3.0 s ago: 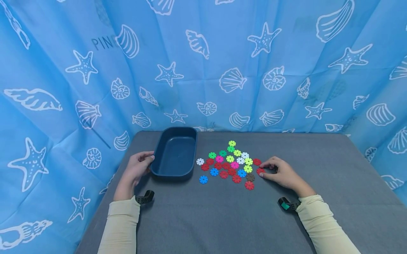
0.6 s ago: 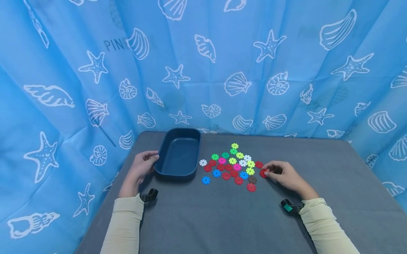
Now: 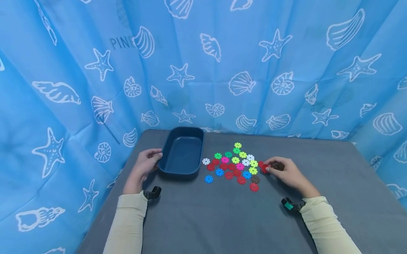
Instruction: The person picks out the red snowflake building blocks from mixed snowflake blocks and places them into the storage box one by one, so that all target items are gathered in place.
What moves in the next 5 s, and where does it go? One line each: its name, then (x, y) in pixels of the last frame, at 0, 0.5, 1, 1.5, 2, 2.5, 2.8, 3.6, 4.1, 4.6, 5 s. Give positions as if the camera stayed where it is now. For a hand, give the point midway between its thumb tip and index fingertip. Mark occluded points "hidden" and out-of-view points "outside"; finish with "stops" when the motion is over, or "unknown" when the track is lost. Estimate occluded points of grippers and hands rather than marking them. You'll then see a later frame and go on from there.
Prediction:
red snowflake block: (265, 169) (259, 164) (252, 161) (244, 156) (233, 154) (216, 153) (206, 155) (198, 157) (171, 168) stops
right hand: (269, 167) (263, 163) (256, 160) (249, 156) (237, 153) (220, 152) (211, 153) (202, 154) (203, 154) (214, 153) (227, 151)

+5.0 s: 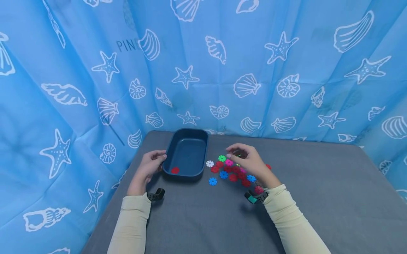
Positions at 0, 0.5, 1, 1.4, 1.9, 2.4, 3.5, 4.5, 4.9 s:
right hand: (231, 154) (250, 156) (261, 152) (268, 154) (270, 157) (271, 162) (269, 165) stops

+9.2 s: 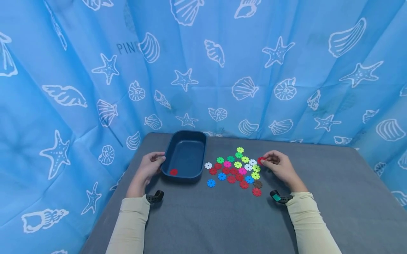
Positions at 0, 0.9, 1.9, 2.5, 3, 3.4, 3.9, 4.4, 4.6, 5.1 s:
red snowflake block: (261, 161) (247, 151) (228, 151) (216, 154) (208, 156) (203, 158) (200, 158) (172, 172) stops
right hand: (267, 159) (252, 151) (233, 150) (222, 153) (213, 155) (208, 156) (206, 157) (208, 156) (211, 156) (220, 154)

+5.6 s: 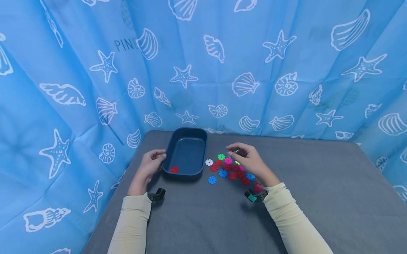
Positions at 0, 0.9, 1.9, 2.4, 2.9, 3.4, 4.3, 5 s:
right hand: (232, 151) (254, 167) (261, 182) (260, 186) stops

